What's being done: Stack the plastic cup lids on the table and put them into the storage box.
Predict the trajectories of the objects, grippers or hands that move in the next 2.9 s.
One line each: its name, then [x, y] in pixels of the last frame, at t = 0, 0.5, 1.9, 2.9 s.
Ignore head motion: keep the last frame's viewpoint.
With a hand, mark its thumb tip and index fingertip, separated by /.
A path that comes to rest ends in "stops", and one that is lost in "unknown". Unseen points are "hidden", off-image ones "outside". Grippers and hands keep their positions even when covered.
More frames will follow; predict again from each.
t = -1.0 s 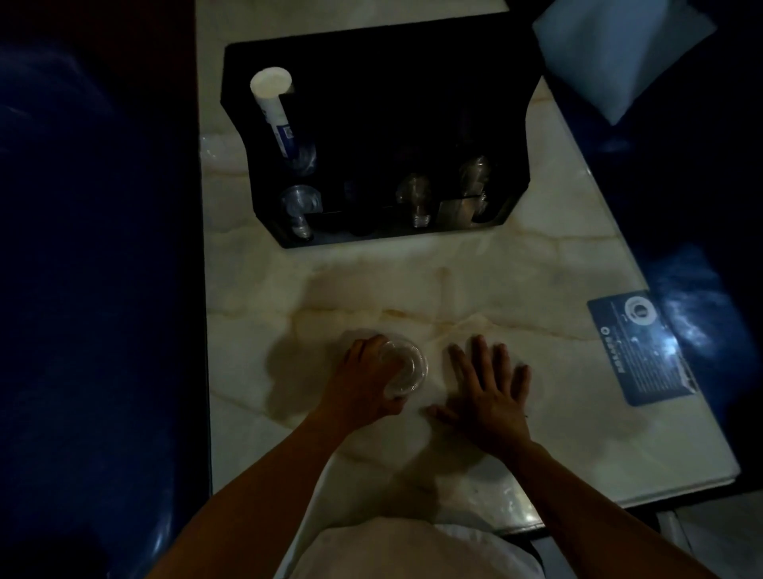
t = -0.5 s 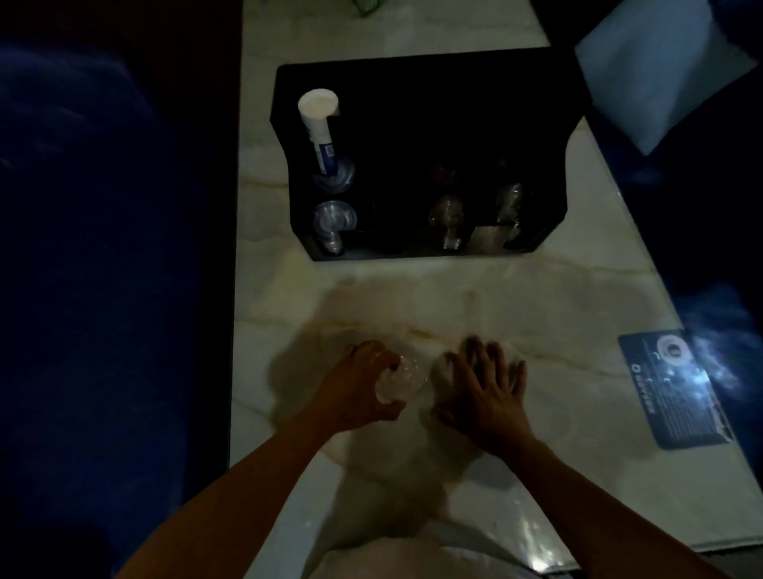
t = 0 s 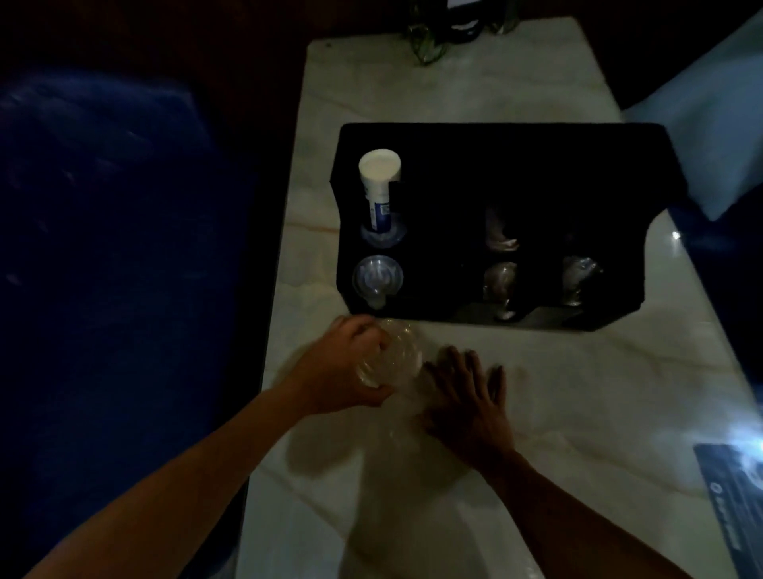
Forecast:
stack of clear plastic cup lids: [389, 353] [375, 260] [381, 273] [383, 273]
left hand: [387, 391]/[382, 335] [374, 297]/[370, 250] [379, 307]/[389, 254] [379, 296]/[390, 268]
right hand: [419, 414]/[432, 363] [425, 401]/[432, 358] stops

